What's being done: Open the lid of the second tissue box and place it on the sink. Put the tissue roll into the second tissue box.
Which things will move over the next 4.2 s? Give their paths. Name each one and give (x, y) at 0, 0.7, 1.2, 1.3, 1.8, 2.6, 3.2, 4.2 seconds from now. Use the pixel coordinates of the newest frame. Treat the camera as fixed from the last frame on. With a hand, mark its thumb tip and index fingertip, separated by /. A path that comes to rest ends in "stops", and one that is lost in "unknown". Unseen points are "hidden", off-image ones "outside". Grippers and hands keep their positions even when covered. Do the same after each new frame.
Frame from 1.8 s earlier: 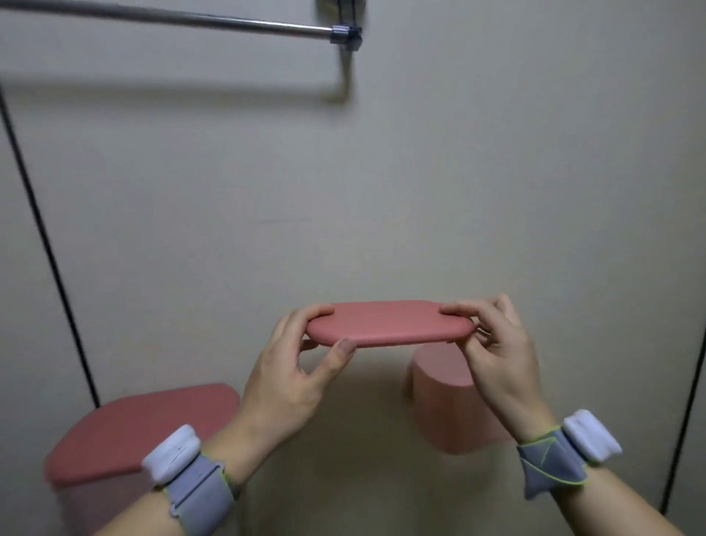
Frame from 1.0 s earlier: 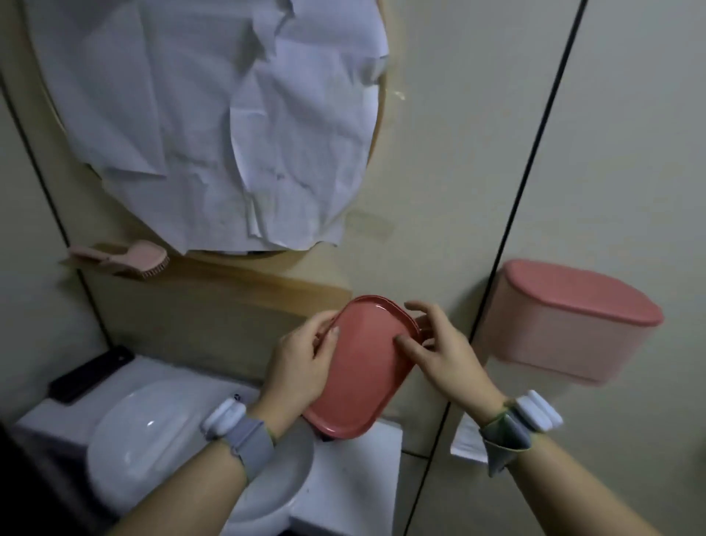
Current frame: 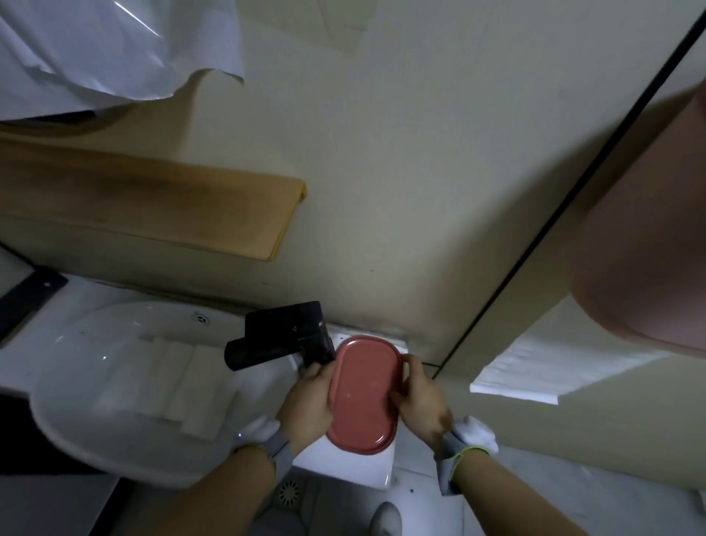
thin white tissue roll: (132, 374) (132, 374) (132, 374) (136, 368) (109, 360) (333, 501) outside hidden
left hand: (332, 395)/(346, 363) (138, 410)/(157, 385) (113, 391)/(113, 366) (114, 388)/(115, 369) (75, 381)/(82, 367) outside/(313, 492) outside unknown
right hand: (393, 395)/(399, 363) (197, 427)/(203, 397) (170, 433)/(172, 396) (174, 432)/(171, 396) (174, 444)/(174, 407) (354, 517)/(353, 517) outside unknown

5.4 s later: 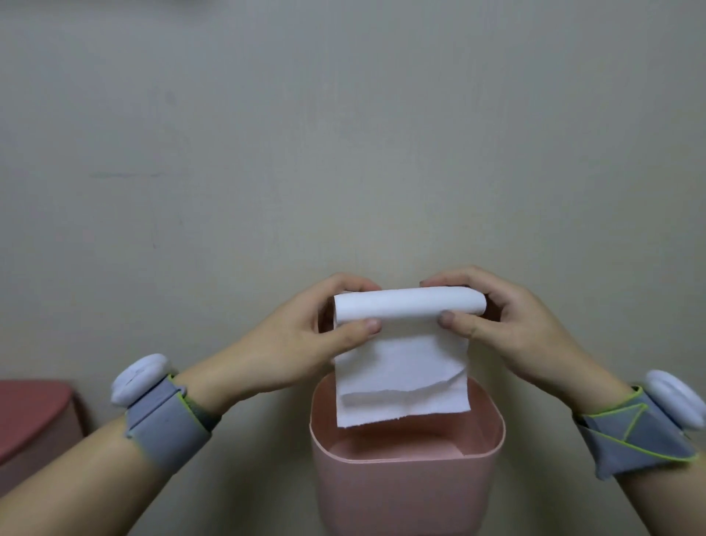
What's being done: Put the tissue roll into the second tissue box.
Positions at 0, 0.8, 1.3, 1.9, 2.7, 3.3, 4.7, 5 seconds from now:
thin white tissue roll: (408, 304) (412, 299) (408, 282) (413, 253) (407, 237) (416, 256) (422, 275) (422, 280)
left hand: (380, 325)/(383, 291) (380, 329)/(391, 286) (384, 294)/(390, 253) (380, 272)/(396, 231) (369, 245)/(366, 214) (372, 248)/(374, 227) (382, 276)/(375, 241) (383, 279)/(377, 246)
right hand: (437, 314)/(429, 296) (450, 295)/(434, 284) (449, 274)/(438, 258) (457, 260)/(446, 232) (420, 335)/(410, 341) (379, 447)/(361, 455) (416, 430)/(397, 451) (432, 430)/(413, 459)

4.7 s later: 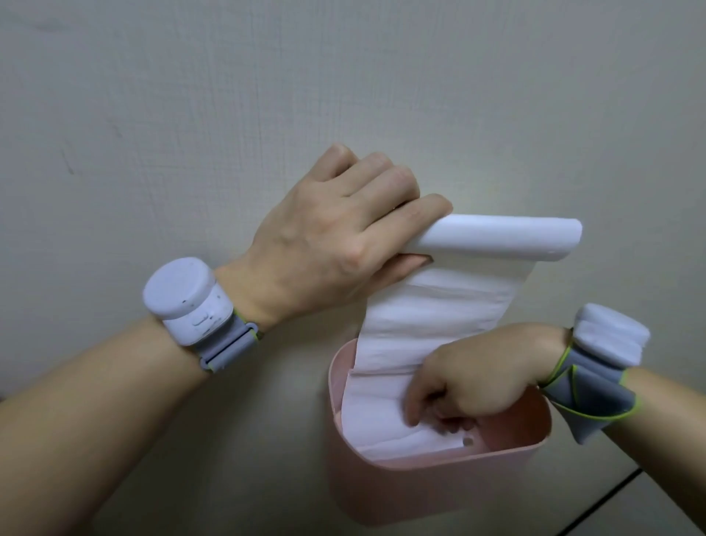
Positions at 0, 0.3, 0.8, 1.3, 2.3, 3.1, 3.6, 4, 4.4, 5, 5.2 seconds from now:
thin white tissue roll: (485, 238) (484, 244) (481, 246) (476, 254) (460, 275) (476, 301) (425, 347) (427, 375) (404, 407) (407, 434) (411, 435)
left hand: (427, 234)/(419, 184) (430, 239)/(419, 191) (430, 240)/(416, 195) (428, 246)/(417, 200) (417, 265)/(405, 227) (432, 305)/(424, 261) (402, 376)/(401, 325) (412, 389)/(409, 352) (359, 374)/(335, 396) (353, 375)/(338, 396) (348, 376)/(339, 397)
right hand: (435, 403)/(410, 422) (452, 402)/(427, 429) (439, 431)/(400, 446) (423, 434)/(380, 449) (528, 327)/(497, 331) (496, 324)/(472, 298) (451, 365)/(427, 341) (450, 392)/(429, 367) (427, 416)/(412, 395) (435, 438)/(420, 418) (437, 425)/(417, 407)

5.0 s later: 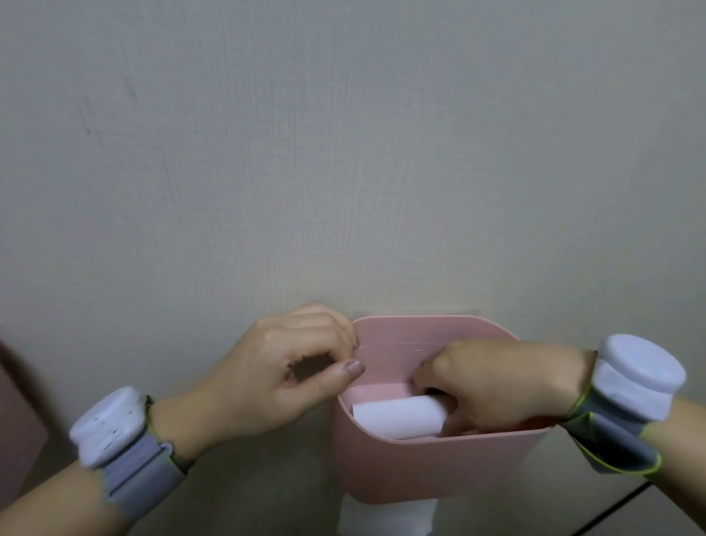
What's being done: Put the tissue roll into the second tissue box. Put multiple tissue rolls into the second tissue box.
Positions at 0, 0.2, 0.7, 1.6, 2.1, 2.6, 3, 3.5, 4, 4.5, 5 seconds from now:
thin white tissue roll: (410, 417) (414, 416) (430, 420) hidden hidden hidden hidden hidden hidden hidden hidden
left hand: (357, 349)/(342, 370) (352, 349)/(343, 371) (357, 405)/(355, 353) outside outside outside outside outside outside outside outside
right hand: (439, 422)/(424, 402) (442, 408)/(422, 390) (460, 359)/(446, 358) outside outside outside outside outside outside outside outside

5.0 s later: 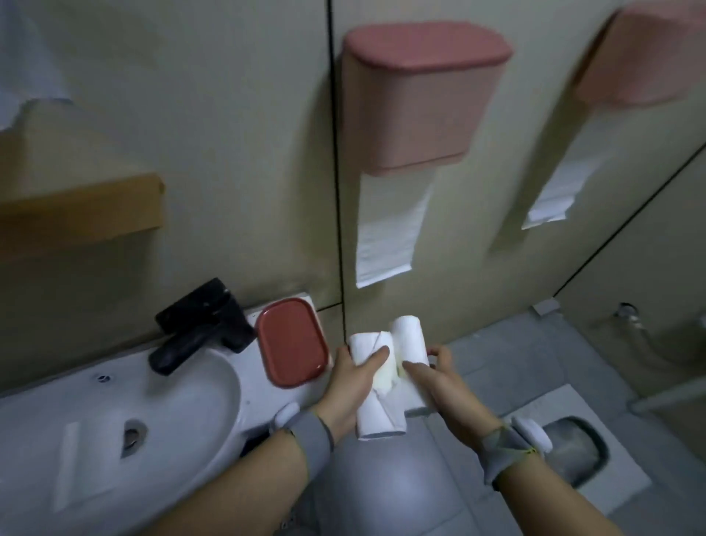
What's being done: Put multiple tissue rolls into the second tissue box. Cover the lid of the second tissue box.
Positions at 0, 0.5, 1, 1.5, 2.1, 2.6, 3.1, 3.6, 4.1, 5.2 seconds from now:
white tissue roll: (413, 362) (664, 231) outside outside (664, 32) (667, 32) (698, 19) (698, 19) (698, 19) hidden
torn white tissue roll: (377, 385) (566, 228) (602, 86) (598, 77) (616, 76) (642, 41) outside outside (676, 36) outside
left hand: (396, 348)/(379, 343) (604, 185)/(574, 179) (639, 39)/(603, 41) (623, 46)/(595, 25) (636, 46)/(598, 28) (660, 11)/outside outside outside (624, 14)/outside (497, 163)/(503, 156)
right hand: (414, 358)/(427, 351) (669, 215)/(676, 215) outside outside (667, 45)/(649, 26) (667, 42)/(653, 28) outside outside (687, 43)/(658, 34) (573, 126)/(551, 123)

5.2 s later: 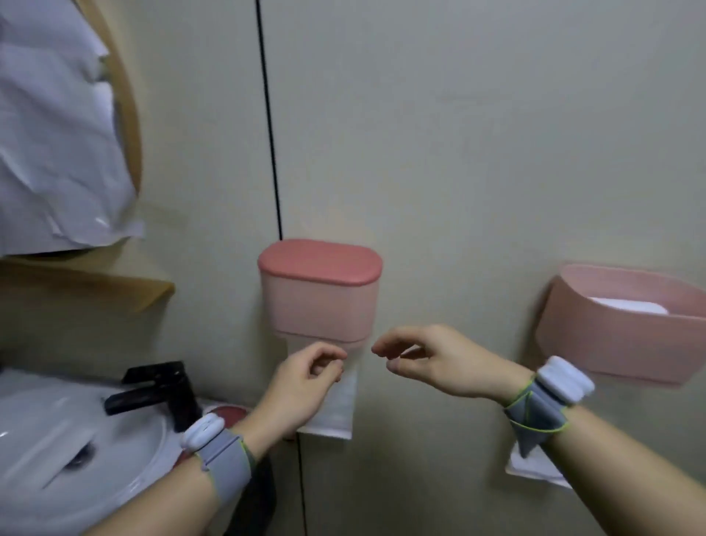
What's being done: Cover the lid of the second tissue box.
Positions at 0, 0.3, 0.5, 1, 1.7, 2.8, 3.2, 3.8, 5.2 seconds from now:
dark pink tissue box lid: (221, 420) (221, 420) (221, 420) (219, 458) (196, 443) (538, 328) (567, 280) (607, 276) (606, 274)
left hand: (347, 363)/(356, 358) (166, 444)/(174, 439) (135, 474)/(141, 470) (171, 493)/(175, 493) (157, 436)/(161, 428) (469, 288)/(473, 279) (509, 245)/(511, 236) (543, 242)/(544, 238) (625, 260)/(565, 229)
right hand: (403, 356)/(388, 346) (240, 476)/(232, 462) (199, 499)/(193, 483) (211, 487)/(200, 475) (164, 432)/(171, 430) (630, 380)/(657, 338) (640, 342)/(673, 273) (676, 303)/(703, 246) (705, 294)/outside

